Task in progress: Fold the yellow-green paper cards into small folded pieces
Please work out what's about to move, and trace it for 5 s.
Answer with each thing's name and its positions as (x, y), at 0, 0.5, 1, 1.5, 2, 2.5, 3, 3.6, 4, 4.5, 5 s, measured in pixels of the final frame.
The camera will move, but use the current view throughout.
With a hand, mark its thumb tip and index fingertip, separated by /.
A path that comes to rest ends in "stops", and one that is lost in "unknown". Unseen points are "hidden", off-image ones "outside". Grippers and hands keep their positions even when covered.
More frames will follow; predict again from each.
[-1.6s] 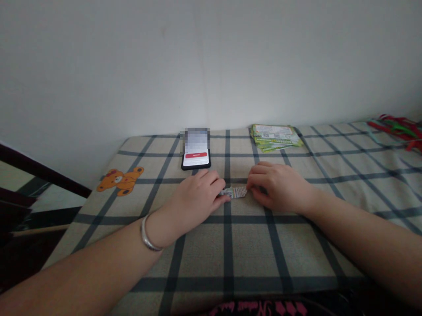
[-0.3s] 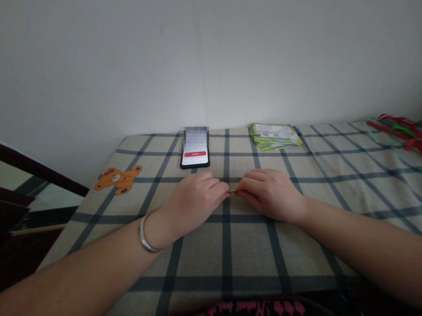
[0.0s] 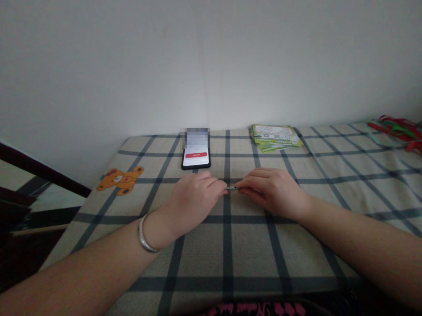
small folded yellow-green paper card: (232, 187) (233, 180) (232, 176) (236, 147) (220, 126) (223, 126) stops
small stack of yellow-green cards: hidden hidden hidden hidden hidden hidden hidden (274, 143) (274, 142) (263, 156) (269, 156)
left hand: (224, 191)/(220, 193) (220, 186)/(215, 189) (215, 182)/(211, 182) (221, 192)/(223, 188) (219, 191)/(223, 185) (222, 190)/(225, 185) stops
right hand: (243, 190)/(238, 189) (249, 179)/(242, 176) (254, 178)/(249, 176) (249, 151)/(250, 153) (234, 129)/(232, 133) (257, 138)/(254, 131) (265, 144)/(267, 134) (270, 143)/(268, 140) (273, 145)/(275, 148) (258, 173)/(260, 173) (271, 150)/(281, 141)

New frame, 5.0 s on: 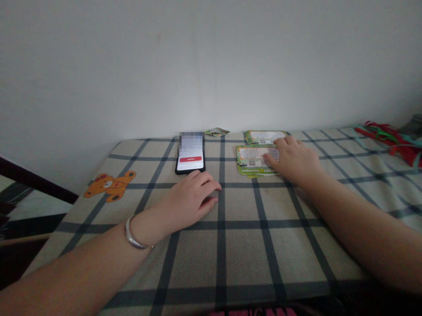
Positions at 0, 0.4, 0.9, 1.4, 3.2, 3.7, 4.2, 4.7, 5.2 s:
small stack of yellow-green cards: (261, 161) (253, 170) (240, 167) (237, 169) (235, 158) stops
yellow-green card with red-printed back: hidden (254, 167) (243, 165) (241, 170) (236, 167) (232, 184) (230, 199) (229, 201) (228, 202)
left hand: (215, 197)/(220, 192) (215, 198)/(220, 191) (215, 198)/(219, 192) (223, 206)/(225, 183) (223, 203)/(222, 173) (217, 191)/(222, 173) (217, 200)/(223, 191) (219, 208)/(228, 187) (219, 230)/(227, 189)
right hand: (264, 155)/(273, 146) (264, 162)/(266, 150) (258, 160)/(259, 148) (256, 193)/(245, 167) (249, 183)/(245, 186) (241, 211)/(237, 210) (249, 182)/(238, 171) (246, 179)/(239, 165) (245, 178)/(239, 163)

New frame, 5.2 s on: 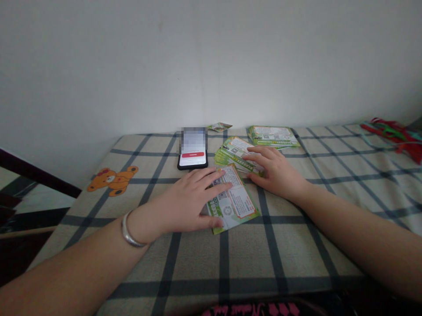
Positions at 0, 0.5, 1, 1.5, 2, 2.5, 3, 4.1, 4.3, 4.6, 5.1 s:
left hand: (222, 226)/(230, 185) (224, 224)/(229, 183) (227, 220)/(228, 181) (217, 191)/(222, 185) (223, 195)/(227, 185) (223, 197)/(228, 185) (219, 191)/(223, 182) (217, 194)/(220, 179) (216, 193)/(221, 179) (216, 192)/(221, 181) (223, 195)/(221, 182)
right hand: (249, 174)/(243, 159) (252, 222)/(233, 183) (251, 216)/(243, 215) (257, 215)/(252, 219) (246, 195)/(243, 197) (240, 188)/(243, 189) (238, 182)/(249, 182) (239, 180)/(242, 177) (239, 181)/(242, 175) (239, 181)/(241, 175) (239, 182)/(242, 181)

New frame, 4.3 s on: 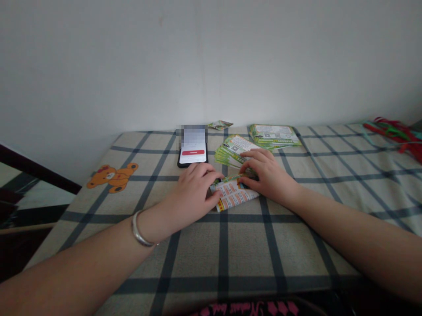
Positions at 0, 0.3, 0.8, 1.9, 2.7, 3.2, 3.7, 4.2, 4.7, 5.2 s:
yellow-green card with red-printed back: (235, 193) (236, 193) (236, 195) (234, 191) (230, 186) stops
left hand: (217, 192)/(222, 178) (217, 190)/(222, 179) (224, 194)/(222, 180) (218, 182)/(220, 176) (215, 178)/(215, 171) (214, 177)/(213, 170) (213, 176)/(210, 173) (213, 178)/(212, 177) (214, 182)/(213, 178) (214, 181)/(211, 177)

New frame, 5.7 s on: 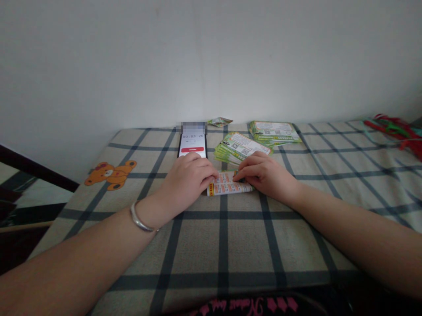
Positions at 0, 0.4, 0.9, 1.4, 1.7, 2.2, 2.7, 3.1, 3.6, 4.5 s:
left hand: (214, 177)/(216, 179) (217, 185)/(217, 180) (215, 189)/(216, 180) (209, 192)/(214, 180) (210, 192)/(218, 189) (213, 193)/(226, 199) (213, 195)/(228, 197) (212, 194)/(225, 198) (214, 195)/(225, 199) (215, 198)/(228, 197)
right hand: (244, 176)/(233, 182) (240, 185)/(234, 183) (238, 188)/(233, 184) (241, 191)/(232, 193) (241, 192)/(231, 195) (242, 192)/(231, 195) (238, 198)/(233, 195) (237, 198)/(229, 198) (237, 199)/(230, 198) (240, 200)/(237, 200)

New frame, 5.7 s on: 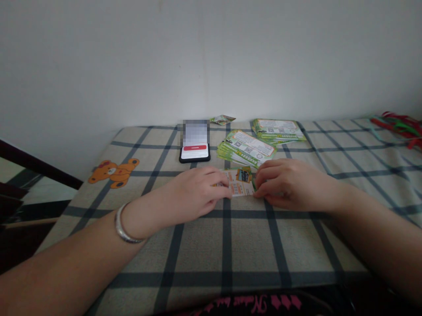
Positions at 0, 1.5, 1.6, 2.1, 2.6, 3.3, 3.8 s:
left hand: (220, 196)/(232, 197) (223, 190)/(234, 191) (221, 190)/(234, 191) (217, 190)/(223, 193) (208, 188)/(213, 194) (201, 183)/(212, 197) (202, 185)/(211, 196)
right hand: (265, 196)/(259, 201) (245, 194)/(237, 195) (244, 195)/(237, 195) (249, 193)/(239, 195) (249, 193)/(238, 196) (255, 194)/(245, 197) (263, 192)/(257, 196)

